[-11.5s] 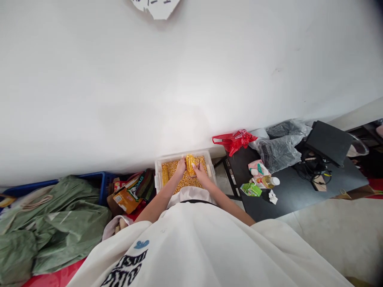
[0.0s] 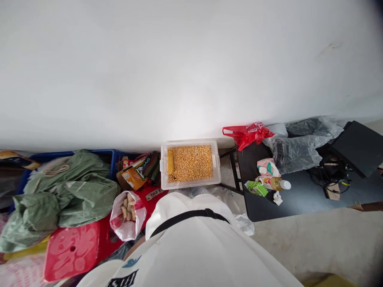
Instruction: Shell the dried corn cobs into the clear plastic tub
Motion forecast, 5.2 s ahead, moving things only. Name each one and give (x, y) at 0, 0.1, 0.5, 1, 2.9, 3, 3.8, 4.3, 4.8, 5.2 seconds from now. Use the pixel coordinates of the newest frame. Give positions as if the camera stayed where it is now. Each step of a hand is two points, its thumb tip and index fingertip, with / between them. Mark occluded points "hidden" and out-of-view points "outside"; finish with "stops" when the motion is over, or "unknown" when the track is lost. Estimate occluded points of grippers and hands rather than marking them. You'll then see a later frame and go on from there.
yellow dried corn cob: hidden hidden hidden (186, 160) (184, 166) (186, 167) (184, 162) (180, 156) stops
small thin metal prying tool: hidden hidden hidden hidden hidden (234, 174) (199, 163) (196, 168) (192, 172) (191, 170)

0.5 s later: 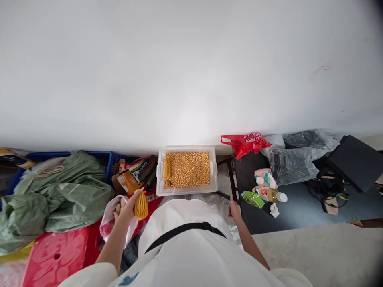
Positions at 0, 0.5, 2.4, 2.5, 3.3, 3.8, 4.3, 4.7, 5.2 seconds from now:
yellow dried corn cob: hidden (183, 168) (180, 174) (182, 175) (180, 171) (177, 164) stops
small thin metal prying tool: hidden hidden hidden (230, 184) (195, 172) (191, 178) (188, 181) (187, 179) (188, 177)

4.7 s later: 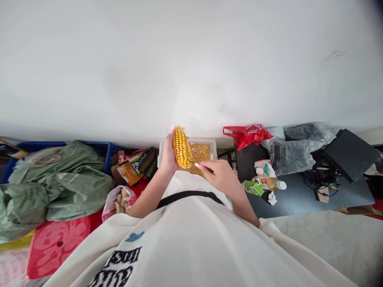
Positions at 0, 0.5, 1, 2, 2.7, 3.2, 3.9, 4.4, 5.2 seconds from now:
yellow dried corn cob: (183, 147) (185, 147) (185, 146) (181, 149) (186, 153) (185, 154) (182, 153) (188, 156) (182, 151)
small thin metal prying tool: (195, 163) (196, 163) (194, 162) (194, 167) (197, 171) (195, 166) (195, 167) (195, 171) (195, 162)
left hand: (172, 131)/(184, 131) (180, 130)/(185, 131) (177, 128)/(187, 131) (173, 129)/(184, 131) (184, 136)/(186, 137) (178, 136)/(181, 139) (172, 135)/(180, 138) (181, 138)/(186, 140) (173, 135)/(182, 138)
right hand: (201, 167)/(203, 176) (199, 164)/(199, 173) (197, 163)/(200, 173) (200, 168)/(203, 180) (203, 174)/(210, 185) (200, 169)/(204, 179) (200, 171)/(200, 179) (200, 173)/(204, 183) (200, 166)/(200, 175)

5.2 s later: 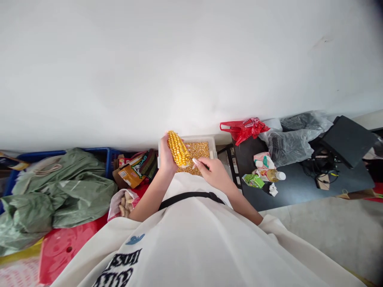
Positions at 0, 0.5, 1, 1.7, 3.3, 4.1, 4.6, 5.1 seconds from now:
left hand: (168, 134)/(177, 136) (170, 136)/(179, 138) (169, 137)/(177, 138) (172, 136)/(179, 139) (168, 141)/(175, 142) (166, 139)/(173, 142) (167, 141)/(176, 144) (170, 142)/(177, 144)
right hand: (197, 162)/(198, 171) (197, 159)/(197, 167) (197, 167)/(203, 176) (198, 168)/(204, 176) (195, 164)/(193, 169) (194, 166)/(196, 175) (192, 162)/(190, 170) (189, 161)/(196, 165)

